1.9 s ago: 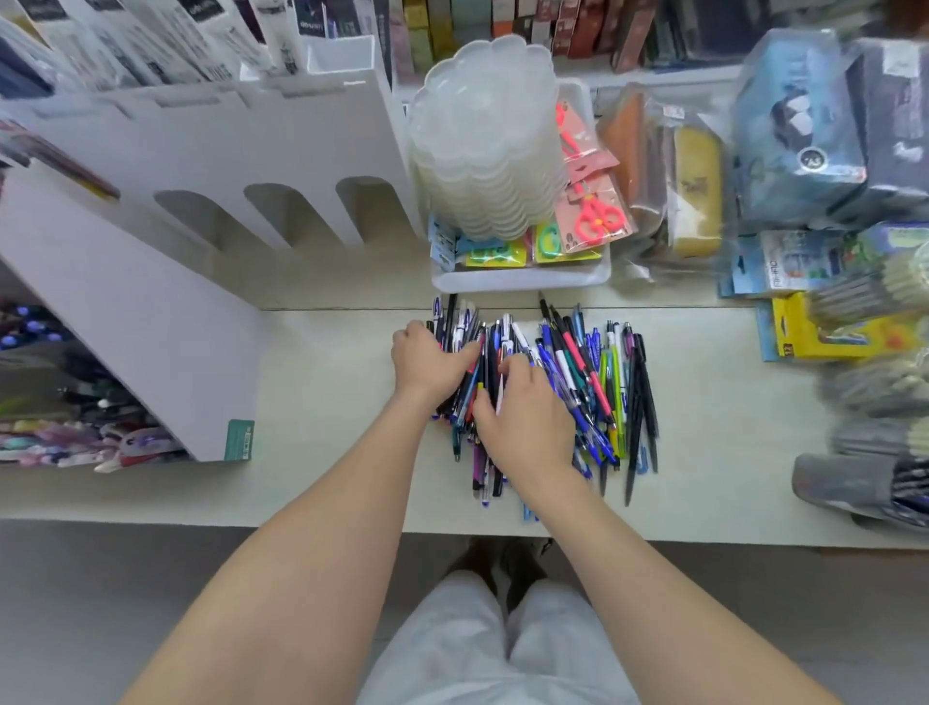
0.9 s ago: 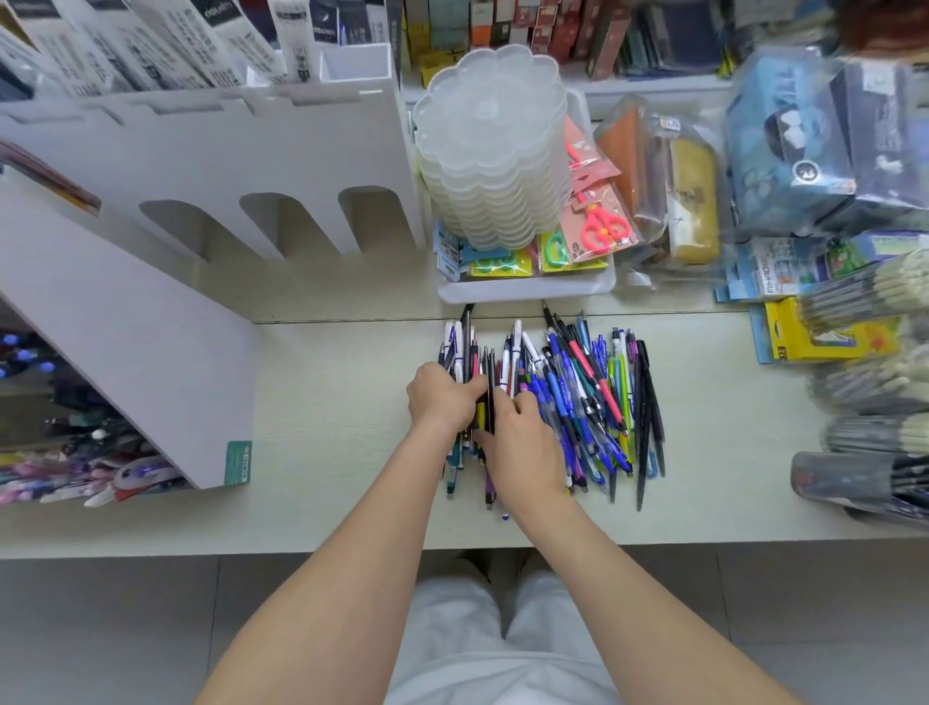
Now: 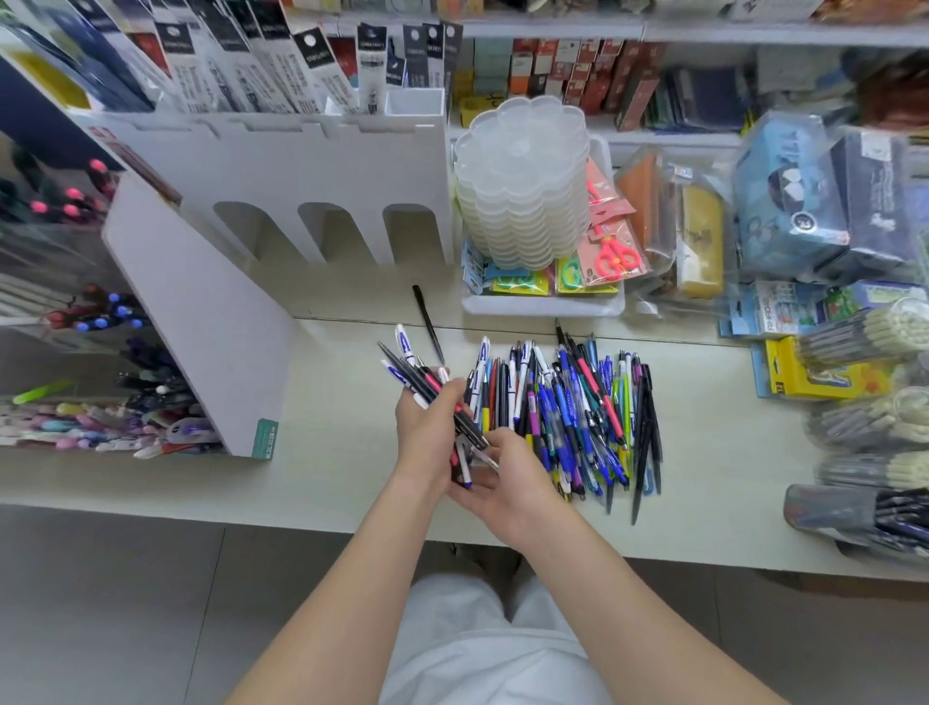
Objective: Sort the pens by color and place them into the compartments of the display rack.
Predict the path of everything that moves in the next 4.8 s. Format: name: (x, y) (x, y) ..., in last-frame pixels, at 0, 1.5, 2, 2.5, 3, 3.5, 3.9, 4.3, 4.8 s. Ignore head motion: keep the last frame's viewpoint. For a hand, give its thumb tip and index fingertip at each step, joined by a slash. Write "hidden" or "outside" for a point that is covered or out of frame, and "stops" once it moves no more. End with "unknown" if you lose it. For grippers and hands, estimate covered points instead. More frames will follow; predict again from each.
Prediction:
bunch of assorted pens: (438, 404) (395, 452) (57, 588) outside outside outside outside outside outside
white pen with blue clip: hidden (360, 452) (3, 604) outside outside outside outside outside outside
teal and black pen: hidden (401, 457) (47, 590) outside outside outside outside outside outside
left hand: (460, 386)/(452, 387) (440, 439)/(417, 418) (101, 562)/(112, 594) outside outside outside outside outside outside
right hand: (480, 439)/(459, 445) (449, 494)/(418, 494) (189, 558)/(151, 561) outside outside outside outside outside outside

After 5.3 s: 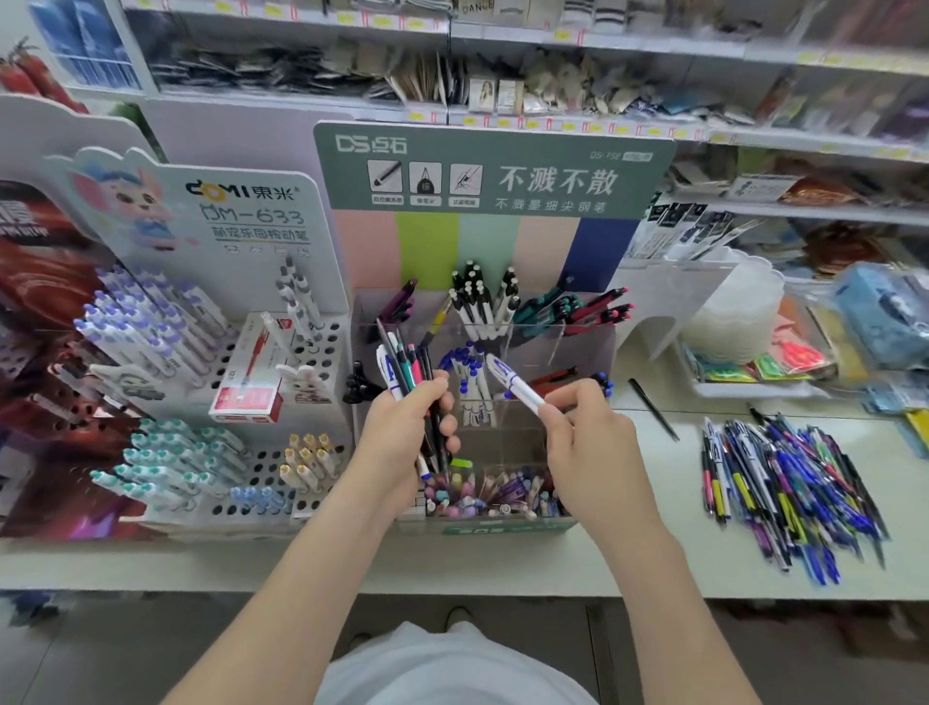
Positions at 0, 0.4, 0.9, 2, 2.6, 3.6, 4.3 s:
bunch of assorted pens: (414, 395) (427, 400) (451, 391) (458, 417) (433, 378) (421, 377) (367, 414)
pair of white pens with blue clips: (520, 388) (477, 378) hidden hidden hidden hidden hidden
white pen with blue clip: (395, 390) (410, 390) (447, 379) (526, 325) (487, 374) hidden hidden
slim black pen: hidden hidden hidden hidden hidden (402, 360) (459, 336)
teal and black pen: (408, 378) (431, 386) hidden hidden (436, 372) (415, 383) (361, 393)
left hand: (447, 384)/(451, 383) (455, 402)/(459, 393) (464, 414)/(467, 415) (464, 450)/(469, 444) (454, 377)/(459, 379) (447, 384)/(441, 390) (376, 418)/(397, 409)
right hand: (552, 407)/(551, 412) (480, 349)/(489, 361) (447, 352)/(457, 324) (554, 298)/(528, 307) (512, 394)/(515, 384) (487, 332)/(485, 326) (484, 285)/(450, 301)

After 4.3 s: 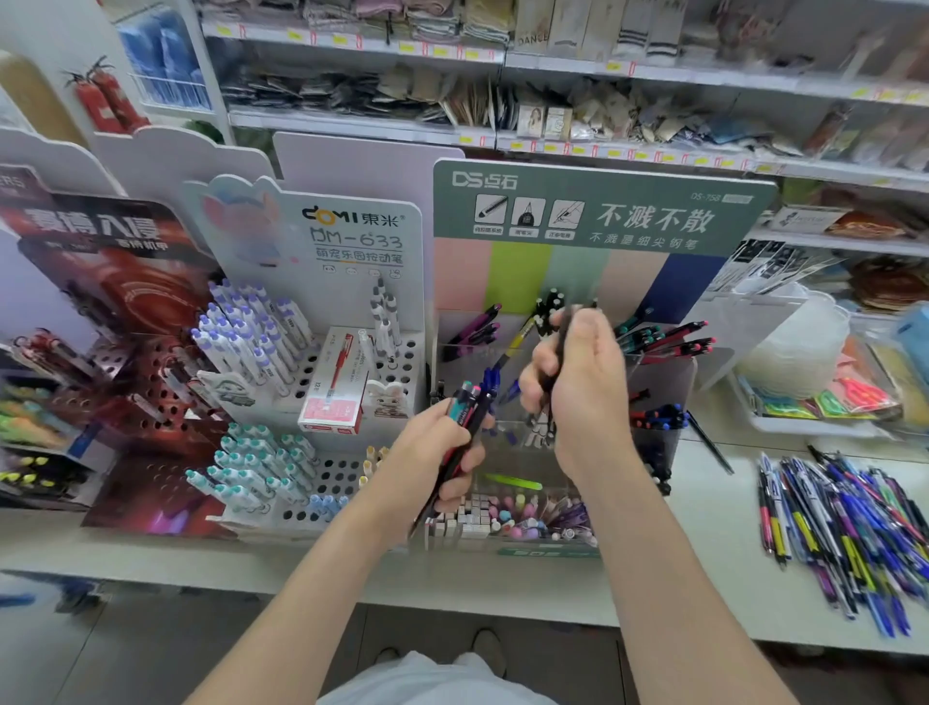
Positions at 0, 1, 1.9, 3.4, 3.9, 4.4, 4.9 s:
bunch of assorted pens: (462, 433) (392, 407) (417, 403) (443, 397) (484, 394) (574, 364) (608, 390)
slim black pen: (556, 363) (460, 404) hidden hidden hidden hidden hidden
pair of pink and black pens: hidden hidden hidden (461, 397) (526, 390) (761, 334) (672, 338)
teal and black pen: (456, 413) (376, 403) (400, 402) (417, 381) (475, 370) (586, 358) (628, 367)
left hand: (472, 438)/(487, 430) (407, 400)/(413, 395) (433, 401)/(440, 385) (451, 372)/(463, 361) (512, 391)/(527, 349) (596, 376)/(608, 354) (619, 379)/(638, 367)
right hand: (584, 316)/(549, 330) (489, 405)/(490, 386) (469, 359)/(456, 346) (495, 416)/(490, 395) (547, 406)/(546, 387) (792, 351)/(796, 330) (681, 339)/(684, 303)

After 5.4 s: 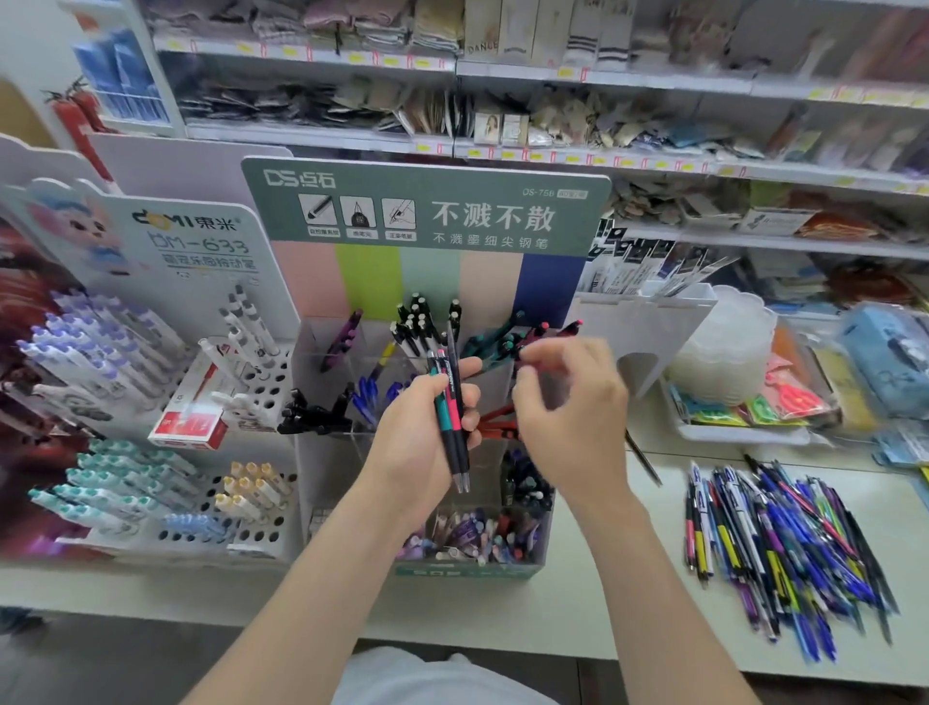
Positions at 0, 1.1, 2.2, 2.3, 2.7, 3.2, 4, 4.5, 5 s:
bunch of assorted pens: (451, 414) (463, 387) hidden hidden hidden hidden hidden hidden hidden
pink and black pen: (454, 411) (596, 305) hidden hidden hidden hidden hidden hidden hidden
teal and black pen: (444, 414) (449, 387) (471, 287) (484, 289) (505, 331) (499, 345) stops
black pen: hidden (477, 388) (587, 362) (590, 366) (577, 361) (427, 383) (434, 398) (441, 386) hidden
left hand: (445, 380)/(477, 367) (459, 370)/(479, 362) (489, 277)/(482, 259) (500, 289)/(484, 259) (490, 331)/(485, 328) (285, 399)/(306, 387) (353, 404)/(341, 385) (350, 405)/(364, 380) (323, 395)/(319, 387)
right hand: (531, 370)/(526, 358) (591, 311)/(623, 283) (615, 373)/(606, 363) (622, 377)/(610, 369) (607, 378)/(592, 362) (419, 376)/(405, 379) (415, 423)/(451, 387) (454, 384)/(461, 379) (403, 424)/(421, 373)

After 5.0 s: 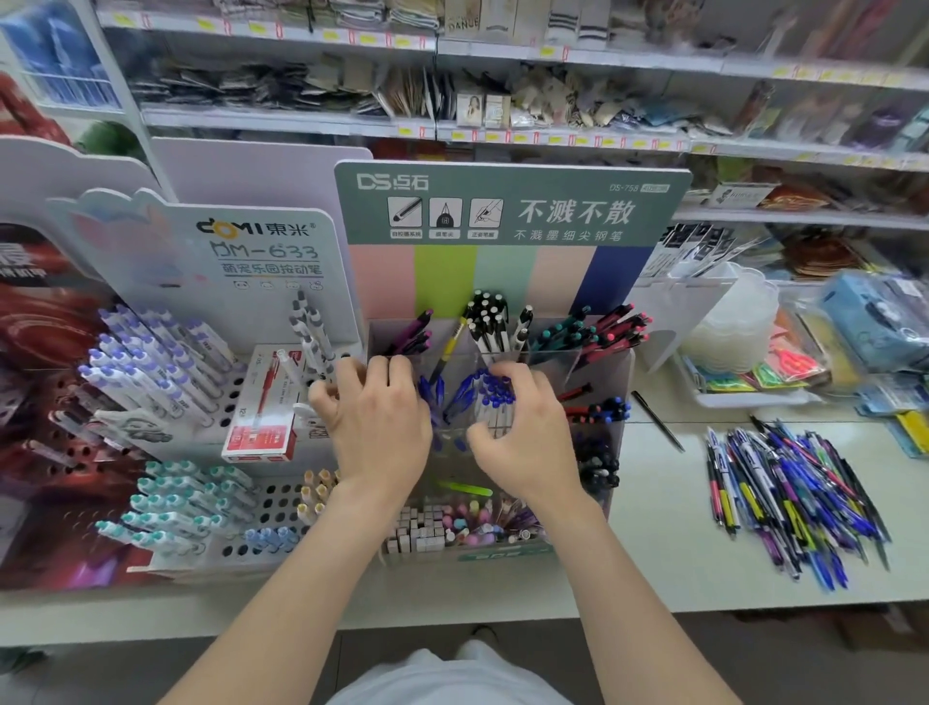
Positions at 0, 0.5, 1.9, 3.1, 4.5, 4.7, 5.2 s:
bunch of mixed-color pens: hidden hidden (799, 482) (754, 472) (896, 419) (906, 424) outside
two white pens with blue clips: hidden hidden hidden hidden (880, 370) (886, 370) (900, 414)
left hand: (401, 397)/(397, 389) (453, 407)/(457, 401) (739, 457)/(736, 457) (756, 476)/(705, 473) (913, 433)/(907, 426) (915, 438)/(909, 437) outside
right hand: (485, 419)/(498, 368) (524, 425)/(519, 395) (843, 516)/(819, 516) (783, 524)/(761, 490) (884, 454)/(867, 452) (912, 464)/(889, 454) (905, 413)/(883, 409)

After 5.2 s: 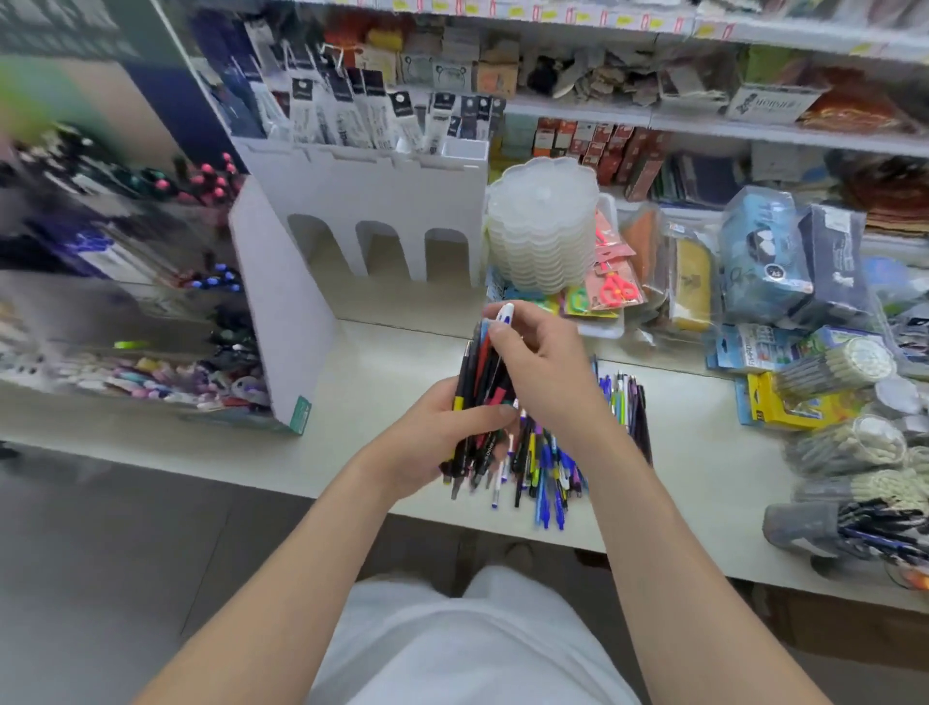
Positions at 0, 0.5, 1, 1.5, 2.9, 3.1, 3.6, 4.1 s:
bunch of mixed-color pens: (479, 404) (32, 446) outside outside outside outside outside outside
two white pens with blue clips: (502, 323) outside outside outside outside stops
left hand: (513, 419)/(514, 416) (101, 438)/(127, 421) outside/(71, 399) outside/(38, 325) outside outside (8, 274)/(12, 278) outside/(23, 261)
right hand: (494, 320)/(479, 314) (112, 350)/(105, 349) (41, 323)/(55, 353) (39, 164)/(23, 159) (88, 240)/(111, 219) (74, 277)/(101, 230) (95, 249)/(121, 234) (34, 224)/(47, 195)

